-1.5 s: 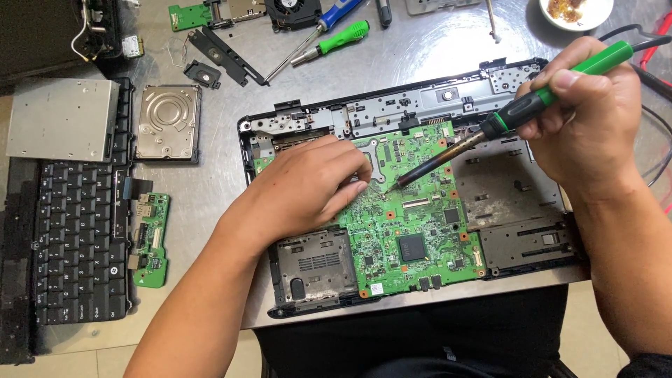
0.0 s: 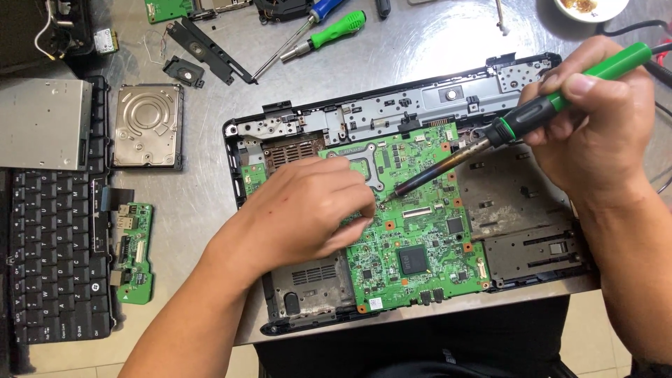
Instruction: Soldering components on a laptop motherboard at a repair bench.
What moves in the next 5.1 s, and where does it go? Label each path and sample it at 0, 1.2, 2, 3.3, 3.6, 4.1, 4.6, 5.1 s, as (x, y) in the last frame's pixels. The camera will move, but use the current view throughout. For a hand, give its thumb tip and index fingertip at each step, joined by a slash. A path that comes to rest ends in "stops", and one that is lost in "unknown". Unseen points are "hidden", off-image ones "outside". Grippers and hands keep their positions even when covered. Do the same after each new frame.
left hand: (366, 218)/(359, 214) (353, 189)/(343, 181) (354, 189)/(343, 179) (354, 190)/(343, 182) stops
right hand: (569, 83)/(560, 89) (560, 81)/(552, 94) (560, 79)/(552, 90) (556, 77)/(549, 87) (556, 76)/(549, 86) (554, 77)/(549, 86) (542, 78)/(539, 88) (545, 79)/(542, 89)

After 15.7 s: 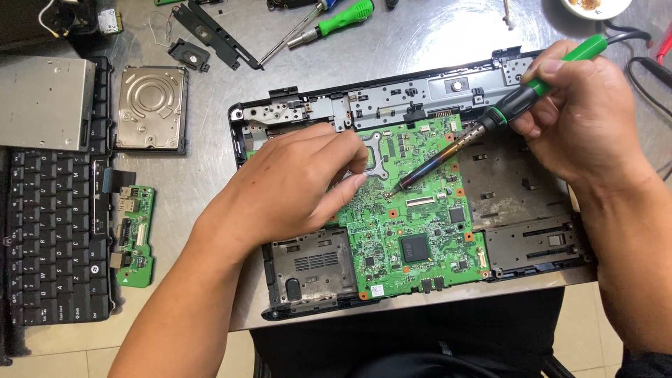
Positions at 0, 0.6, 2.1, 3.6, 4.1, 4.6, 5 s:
green and black soldering iron: (494, 119) (563, 72) (589, 71) (639, 99) (652, 137) (659, 159) (652, 162)
thin yellow-handled tool: hidden (303, 162) (214, 133) outside hidden hidden hidden
left hand: (360, 177)/(351, 167) (340, 155)/(334, 149) (246, 103)/(243, 112) outside/(331, 371) (385, 209)/(382, 220) (387, 222)/(385, 220) (378, 222)/(383, 225)
right hand: (541, 69)/(538, 81) (645, 16)/(626, 39) outside/(658, 39) outside unknown

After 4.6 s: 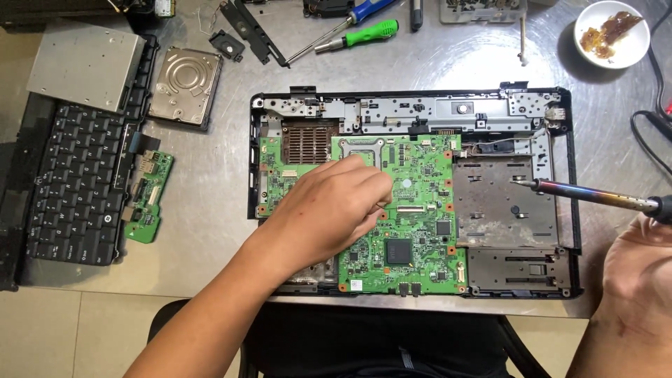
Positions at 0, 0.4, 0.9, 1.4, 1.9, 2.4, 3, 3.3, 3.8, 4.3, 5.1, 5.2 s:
green and black soldering iron: (651, 206) (646, 208) (644, 210) (645, 213) (645, 213) (646, 214) (647, 216) (610, 219) (569, 232) (609, 220) (628, 225) (629, 228)
left hand: (374, 213)/(370, 207) (366, 211)/(368, 211) (376, 215)/(375, 207) (385, 198)/(383, 203) (386, 173)/(378, 172) (396, 195)/(389, 185) (391, 159)/(368, 164) (359, 150)/(344, 159) (355, 119)/(334, 107) (372, 178)/(356, 170) (410, 188)/(398, 174) (416, 188)/(400, 174)
right hand: outside outside outside outside outside outside outside outside (671, 254)/(648, 234) outside/(661, 225) outside outside

